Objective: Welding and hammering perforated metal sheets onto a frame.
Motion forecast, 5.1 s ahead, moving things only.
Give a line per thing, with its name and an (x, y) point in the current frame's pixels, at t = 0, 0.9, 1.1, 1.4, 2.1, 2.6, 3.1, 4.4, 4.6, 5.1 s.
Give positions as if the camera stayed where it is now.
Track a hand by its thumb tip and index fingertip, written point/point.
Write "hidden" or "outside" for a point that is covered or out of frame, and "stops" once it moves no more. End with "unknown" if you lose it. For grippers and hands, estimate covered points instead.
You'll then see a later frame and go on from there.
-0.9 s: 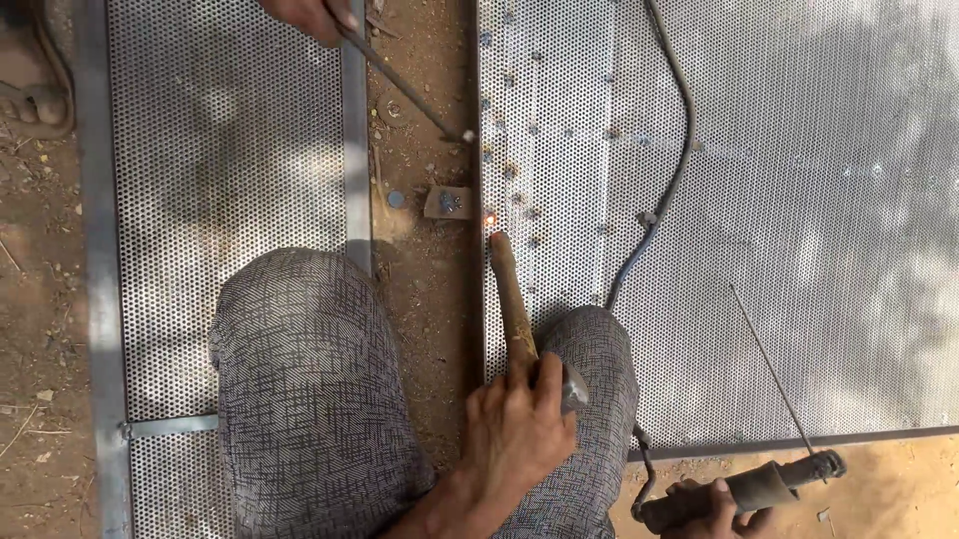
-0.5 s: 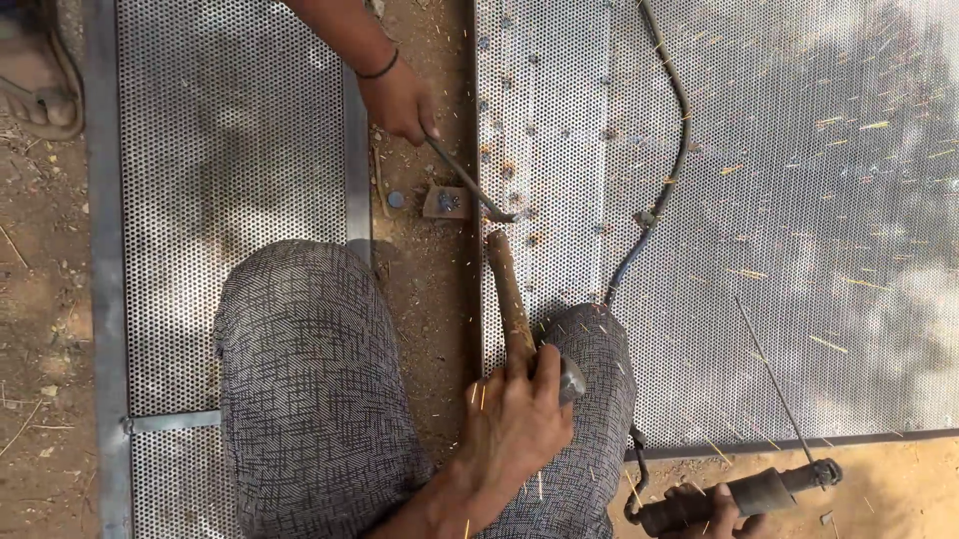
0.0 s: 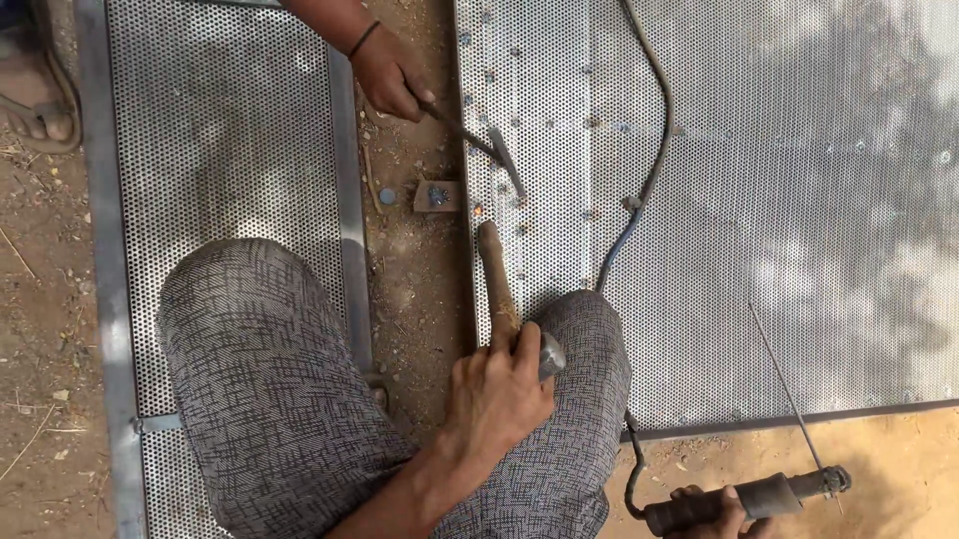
wooden-handled sledge hammer: (506, 320) (518, 339) (513, 333) (518, 320) (554, 296) (569, 264) (715, 238) (659, 323) (588, 254) (657, 270)
welding electrode holder with rod and cable: (752, 499) (759, 455) (712, 426) (641, 344) (683, 344) (691, 532) hidden hidden hidden hidden
left hand: (547, 377)/(526, 333) (554, 405)/(538, 366) (557, 392)/(538, 349) (557, 366)/(542, 336) (603, 362)/(591, 332) (586, 315)/(583, 258) (705, 268)/(696, 216) (518, 346)/(527, 334) (517, 346)/(524, 341) (516, 345)/(521, 343)
right hand: (730, 492)/(761, 497) (726, 460)/(789, 455) (675, 441)/(729, 417) (620, 379)/(672, 345) (652, 389)/(715, 365) outside (823, 464)/(842, 459) (644, 350)/(640, 347) (605, 314)/(621, 312) (642, 306)/(647, 311)

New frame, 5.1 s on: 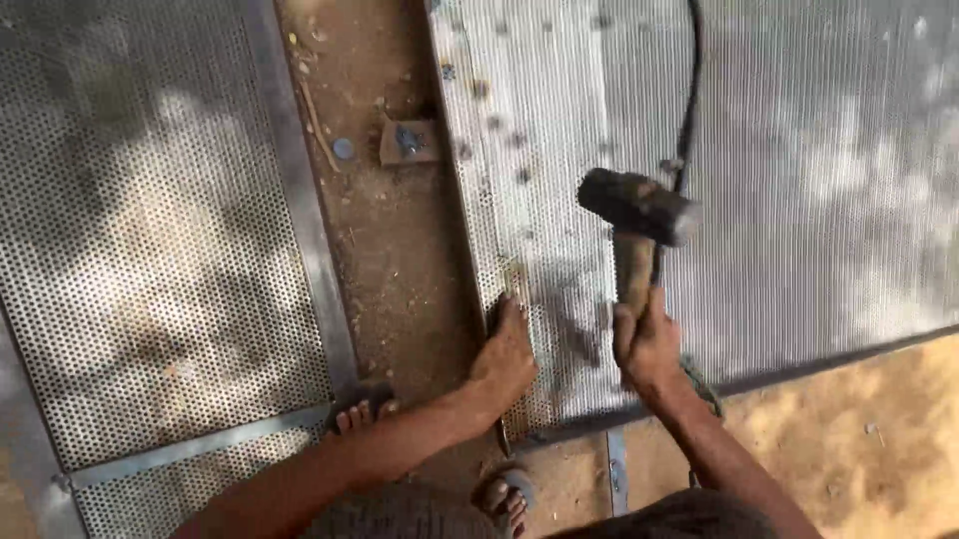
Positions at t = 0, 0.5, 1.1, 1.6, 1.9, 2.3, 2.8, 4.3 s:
wooden-handled sledge hammer: (635, 247) (584, 255) (671, 316) (570, 322) (578, 333) (583, 357) (578, 344) (555, 217)
left hand: (478, 363)/(484, 358) (530, 406)/(511, 343) (511, 329)/(485, 317) (516, 351)/(521, 339) (507, 359)/(515, 347) (503, 356)/(517, 349) (499, 333)/(515, 336) (495, 319)/(516, 313)
right hand: (621, 298)/(630, 299) (618, 323)/(636, 323) (642, 355)/(657, 343) (614, 377)/(631, 370) (622, 398)/(643, 388) (620, 407)/(633, 404) (604, 424)/(620, 423) (586, 291)/(606, 294)

